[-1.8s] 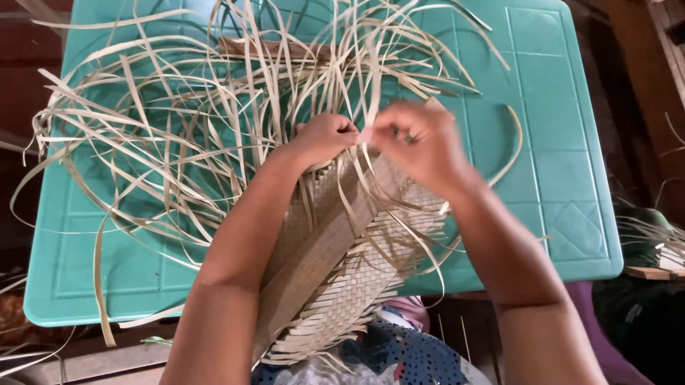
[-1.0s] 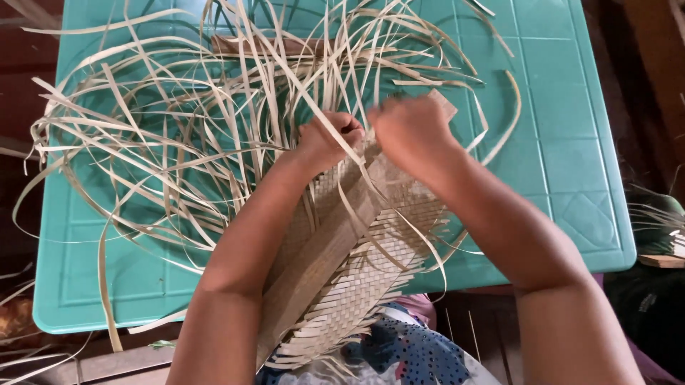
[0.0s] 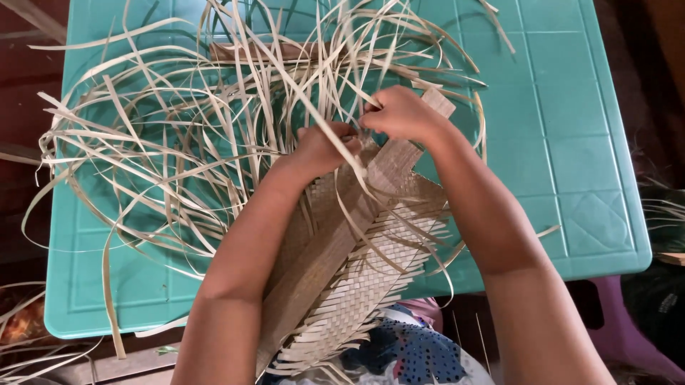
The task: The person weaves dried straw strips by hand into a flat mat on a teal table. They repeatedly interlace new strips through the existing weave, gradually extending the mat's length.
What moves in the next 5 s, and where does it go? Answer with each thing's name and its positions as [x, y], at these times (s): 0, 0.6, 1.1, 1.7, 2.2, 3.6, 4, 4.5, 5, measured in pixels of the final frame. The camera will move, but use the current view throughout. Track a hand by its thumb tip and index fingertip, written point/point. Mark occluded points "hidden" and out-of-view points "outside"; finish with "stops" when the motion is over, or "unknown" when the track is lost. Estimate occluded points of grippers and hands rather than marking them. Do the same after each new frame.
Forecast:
left hand: [359, 142]/[358, 143] [365, 139]/[358, 147] [368, 135]/[357, 150] [367, 137]/[349, 152] [372, 149]/[359, 138] [294, 102]/[284, 172] [360, 122]/[357, 126] [363, 125]/[355, 124] [360, 131]/[354, 128]
right hand: [363, 123]/[369, 127] [371, 173]/[367, 168] [483, 32]/[433, 30] [429, 166]/[443, 173] [366, 138]/[372, 128] [371, 128]/[377, 144] [374, 133]/[373, 139] stops

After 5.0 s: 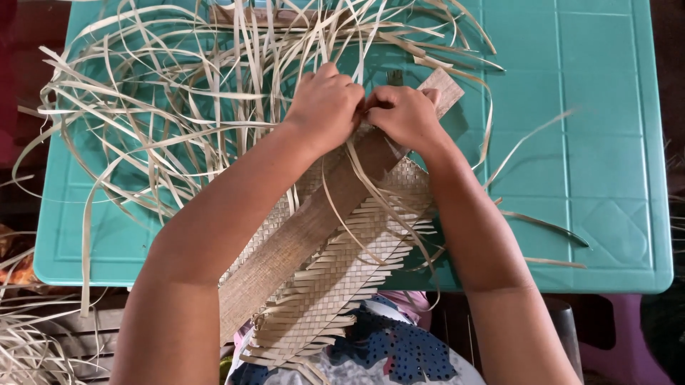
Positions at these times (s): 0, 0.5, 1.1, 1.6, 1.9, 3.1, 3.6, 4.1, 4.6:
left hand: [356, 111]/[351, 107] [341, 126]/[334, 133] [358, 108]/[353, 114] [357, 117]/[354, 120] [352, 111]/[341, 127] [353, 118]/[354, 124] [353, 117]/[356, 118] [356, 115]/[352, 126] [351, 117]/[350, 126]
right hand: [373, 114]/[367, 117] [367, 111]/[368, 113] [366, 111]/[367, 107] [365, 109]/[363, 103] [355, 118]/[360, 115] [353, 140]/[371, 140] [360, 128]/[372, 128] [369, 131]/[372, 134] [367, 138]/[362, 140]

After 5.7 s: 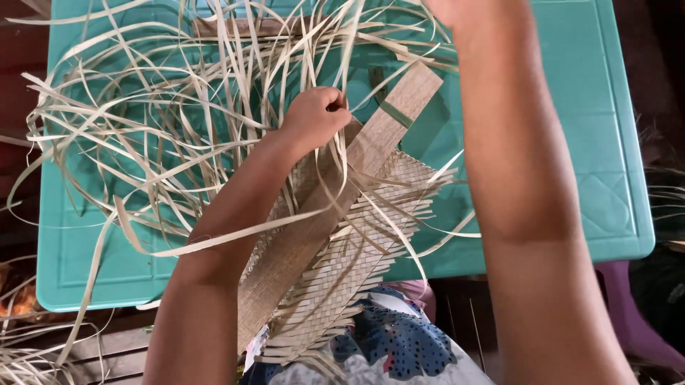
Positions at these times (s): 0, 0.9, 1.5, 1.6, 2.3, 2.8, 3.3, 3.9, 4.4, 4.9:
long dried straw strip: hidden hidden [315, 79] [317, 78] [415, 51] [358, 72] [375, 77] [338, 60] [373, 62] [375, 55]
left hand: [344, 116]/[340, 120] [339, 113]/[341, 111] [336, 121]/[344, 119] [336, 121]/[344, 119] [330, 119]/[340, 124] [335, 121]/[342, 118] [335, 125]/[342, 122] [338, 119]/[343, 114] stops
right hand: [373, 34]/[371, 40] [348, 105]/[348, 100] [346, 109]/[353, 103] [346, 100]/[351, 92] [439, 32]/[424, 40] [361, 90]/[363, 74] [399, 70]/[385, 65] [340, 110]/[346, 86] [342, 116]/[347, 109] [357, 104]/[356, 88]

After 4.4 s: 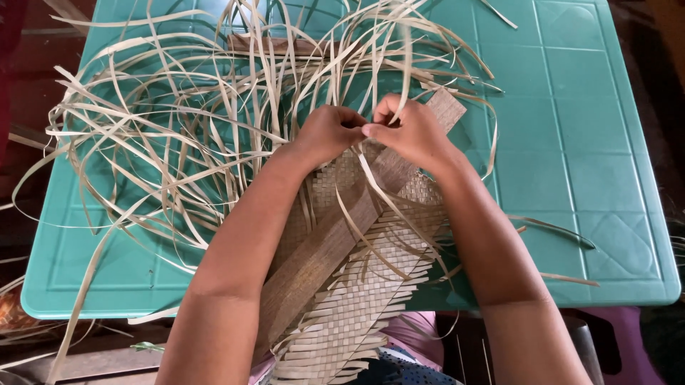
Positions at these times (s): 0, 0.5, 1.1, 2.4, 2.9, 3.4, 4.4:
long dried straw strip: [406, 80] [408, 74] [450, 75] [392, 85] [385, 83] [389, 82] [406, 86]
left hand: [365, 134]/[369, 132] [367, 133]/[370, 132] [372, 130]/[370, 129] [371, 136]/[374, 132] [369, 132]/[368, 129] [369, 131]/[375, 123] [373, 123]/[377, 111]
right hand: [370, 131]/[375, 124] [386, 121]/[385, 105] [456, 61]/[448, 47] [380, 111]/[376, 101] [375, 126]/[371, 116] [381, 112]/[376, 107] [382, 116]/[383, 97]

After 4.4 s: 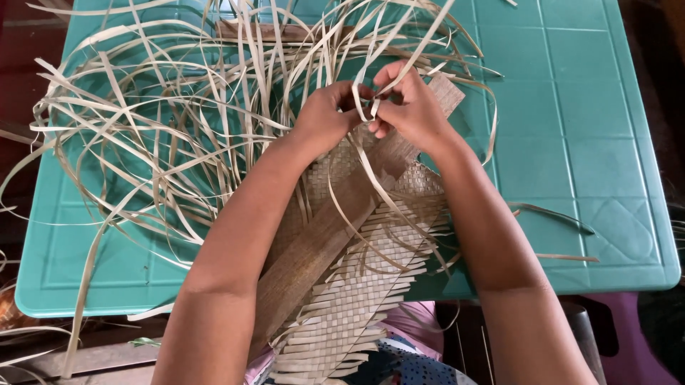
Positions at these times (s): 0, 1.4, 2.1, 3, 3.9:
long dried straw strip: [401, 73] [392, 57] [410, 79] [452, 153] [418, 124]
left hand: [368, 112]/[371, 100] [378, 96]/[374, 74] [352, 84]/[352, 85] [361, 86]/[355, 89] [354, 85]/[350, 88]
right hand: [377, 106]/[378, 85] [381, 114]/[379, 92] [431, 81]/[433, 70] [511, 133]/[508, 78] [423, 120]/[408, 126]

